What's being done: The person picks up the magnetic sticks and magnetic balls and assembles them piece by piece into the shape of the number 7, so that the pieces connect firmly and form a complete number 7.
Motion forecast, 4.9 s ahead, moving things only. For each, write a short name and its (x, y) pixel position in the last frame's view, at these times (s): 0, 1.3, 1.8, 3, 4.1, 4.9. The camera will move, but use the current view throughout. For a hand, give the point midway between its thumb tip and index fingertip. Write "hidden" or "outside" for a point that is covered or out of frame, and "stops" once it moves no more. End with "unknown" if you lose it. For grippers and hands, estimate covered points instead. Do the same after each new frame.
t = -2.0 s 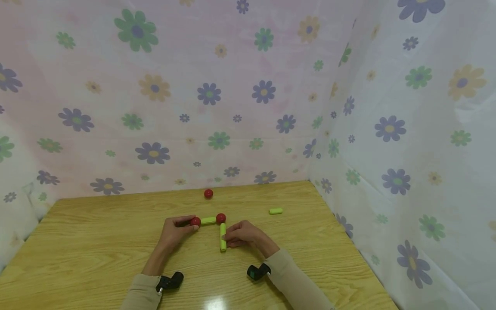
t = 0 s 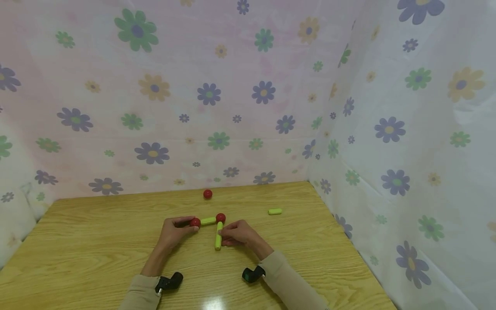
right hand: (223, 234) (228, 236) (234, 237) (279, 220) (289, 212) (286, 211)

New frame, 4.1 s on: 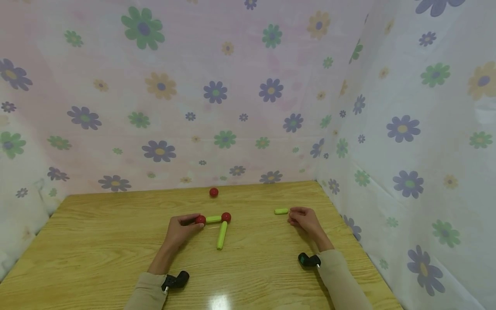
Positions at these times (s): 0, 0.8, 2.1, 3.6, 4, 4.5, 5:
short yellow-green magnetic stick: (281, 211) (282, 211) (281, 211) (281, 214) (280, 215) (274, 216) (260, 224)
right hand: (295, 212) (292, 211) (288, 212) (286, 217) (287, 218) (281, 221) (265, 230)

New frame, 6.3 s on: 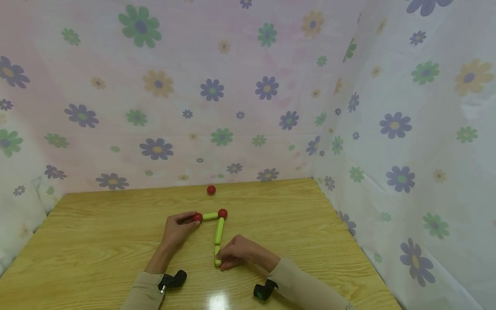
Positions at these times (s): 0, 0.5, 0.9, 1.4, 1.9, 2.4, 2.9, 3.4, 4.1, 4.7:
short yellow-green magnetic stick: (218, 256) (218, 252) (219, 251) (221, 252) (223, 249) (227, 246) (230, 244) stops
long yellow-green magnetic stick: (219, 231) (221, 229) (222, 229) (223, 230) (226, 228) (229, 225) (232, 223) stops
red magnetic ball: (198, 218) (198, 218) (198, 218) (201, 216) (204, 214) (207, 212) stops
short yellow-green magnetic stick: (211, 215) (211, 215) (211, 215) (213, 215) (216, 213) (219, 211) stops
red magnetic ball: (222, 214) (222, 212) (223, 213) (226, 213) (228, 211) (231, 210) stops
left hand: (202, 218) (202, 218) (202, 218) (204, 217) (207, 214) (206, 213) (200, 209) (195, 203) (198, 193) (210, 190)
right hand: (221, 262) (222, 255) (222, 255) (223, 255) (226, 252) (230, 249) (234, 247) (235, 245) stops

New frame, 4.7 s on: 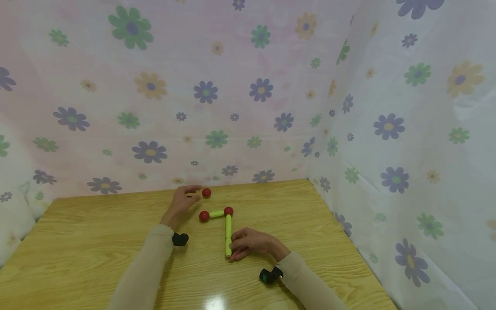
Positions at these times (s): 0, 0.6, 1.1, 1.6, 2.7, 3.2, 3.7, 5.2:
red magnetic ball: (206, 193) (207, 192) (206, 194) (198, 194) (189, 205) (186, 209) (190, 215) (197, 230)
left hand: (205, 193) (210, 190) (210, 194) (199, 193) (195, 204) (193, 210) (196, 216) (204, 231)
right hand: (234, 248) (234, 248) (233, 249) (233, 248) (233, 249) (232, 249) (228, 248) (226, 241)

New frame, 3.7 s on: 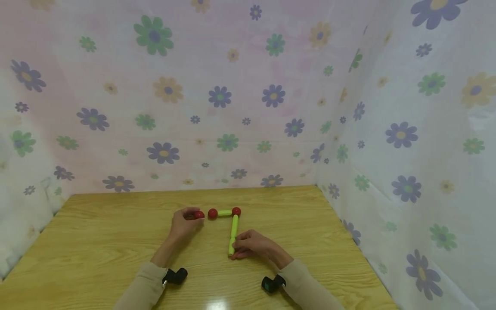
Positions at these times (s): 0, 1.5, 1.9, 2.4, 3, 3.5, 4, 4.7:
red magnetic ball: (199, 215) (206, 231) (205, 233) (211, 238) (216, 247) (218, 248) stops
short yellow-green magnetic stick: (232, 246) (230, 242) (229, 240) (228, 238) stops
left hand: (205, 216) (213, 232) (212, 233) (218, 239) (222, 246) (224, 248) stops
right hand: (236, 249) (234, 243) (233, 241) (232, 240) stops

